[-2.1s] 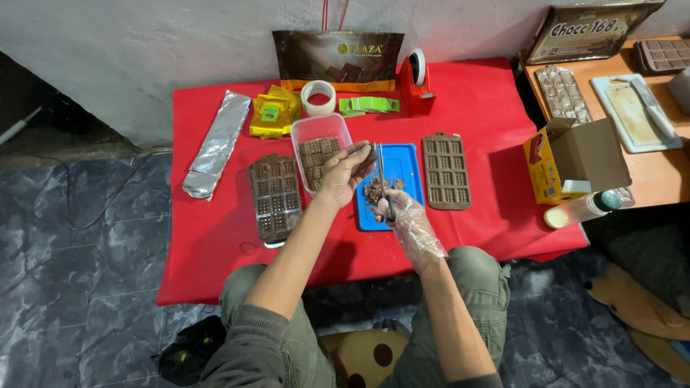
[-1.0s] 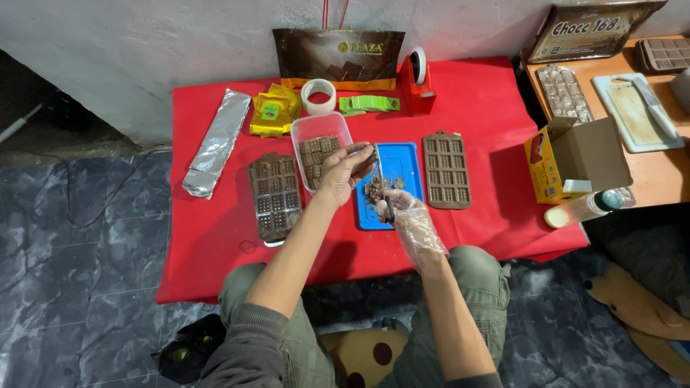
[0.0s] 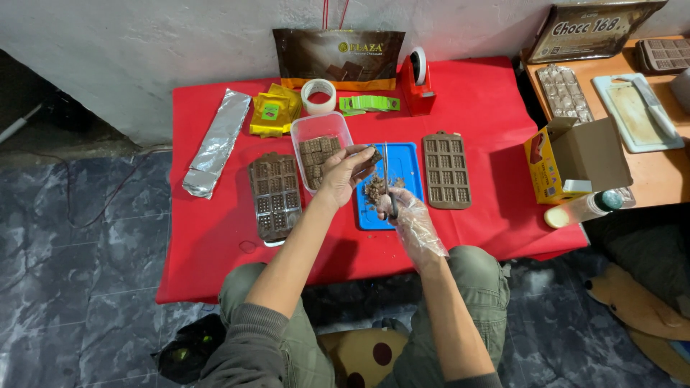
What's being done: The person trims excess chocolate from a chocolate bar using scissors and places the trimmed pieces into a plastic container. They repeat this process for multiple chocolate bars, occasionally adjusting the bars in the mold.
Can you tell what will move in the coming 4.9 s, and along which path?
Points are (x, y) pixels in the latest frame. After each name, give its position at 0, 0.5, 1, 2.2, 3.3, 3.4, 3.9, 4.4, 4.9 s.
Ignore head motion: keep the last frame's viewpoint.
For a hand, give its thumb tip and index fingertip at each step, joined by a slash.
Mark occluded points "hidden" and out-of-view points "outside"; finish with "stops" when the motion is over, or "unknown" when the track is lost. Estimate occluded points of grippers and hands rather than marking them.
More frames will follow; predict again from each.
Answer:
black-handled scissors: (387, 186) (385, 187) (384, 187) (385, 187) (397, 182) (400, 182) (402, 189) (401, 191) hidden
small chocolate bar: (365, 160) (365, 162) (365, 160) (362, 154) (360, 152) (359, 152) (349, 160) (346, 164) (373, 180)
left hand: (374, 149)/(367, 147) (371, 149)/(366, 144) (371, 149)/(365, 145) (368, 149)/(364, 142) (363, 152)/(359, 142) (360, 153)/(356, 140) (353, 163)/(346, 146) (353, 170)/(345, 149) (369, 188)/(361, 164)
right hand: (376, 201)/(382, 191) (375, 203)/(381, 192) (374, 205)/(378, 192) (374, 202)/(381, 193) (383, 196)/(392, 189) (386, 193)/(395, 188) (404, 209)/(404, 202) (408, 212)/(407, 203) (375, 189)/(376, 182)

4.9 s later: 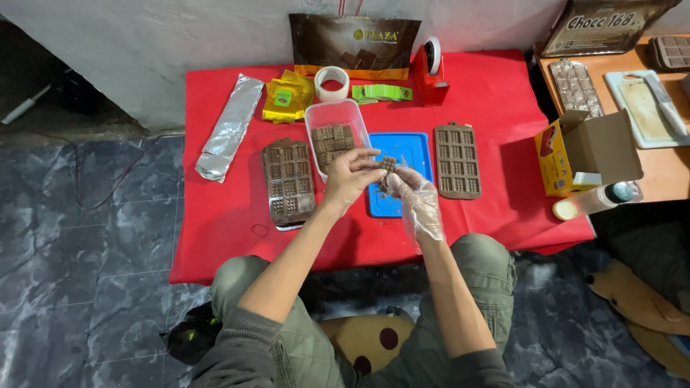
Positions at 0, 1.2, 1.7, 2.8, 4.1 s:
left hand: (384, 173)/(377, 150) (348, 151)/(344, 142) (327, 139)/(323, 128) (256, 129)/(253, 120) (293, 204)/(264, 190)
right hand: (390, 174)/(391, 168) (393, 176)/(393, 176) (393, 173)/(392, 174) (345, 138)/(346, 141) (328, 213)/(330, 207)

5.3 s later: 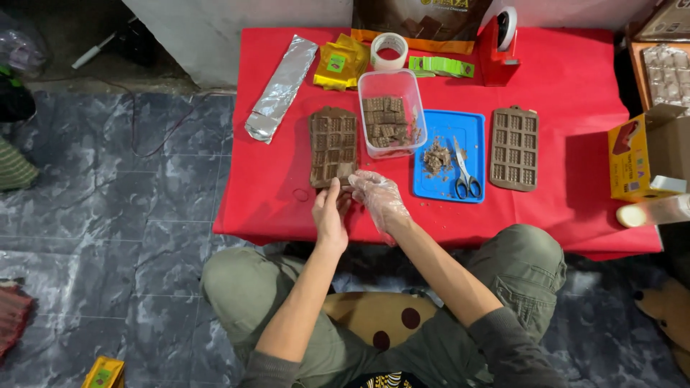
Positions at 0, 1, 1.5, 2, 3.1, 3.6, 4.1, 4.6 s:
small chocolate bar: hidden hidden hidden (350, 171) (369, 160) (436, 138) (460, 133) (446, 126)
left hand: (339, 177)/(335, 185) (342, 175)/(337, 178) (340, 176)/(335, 179) (342, 176)/(334, 174) (342, 176)/(335, 179) (382, 189)/(374, 193) (464, 127)/(455, 126) (451, 117)/(444, 115)
right hand: (349, 177)/(355, 174) (350, 184)/(353, 160) (347, 185)/(352, 161) (347, 184)/(351, 160) (370, 160)/(372, 153) (440, 142)/(439, 140) (460, 139)/(460, 137) (468, 188)/(468, 180)

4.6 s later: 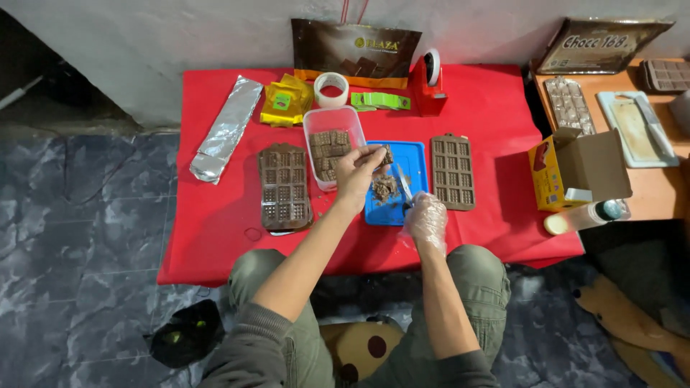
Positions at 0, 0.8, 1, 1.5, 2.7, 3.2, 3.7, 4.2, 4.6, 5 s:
right hand: (414, 211)/(413, 203) (406, 210)/(407, 201) (391, 207)/(399, 194) (389, 203)/(392, 190) stops

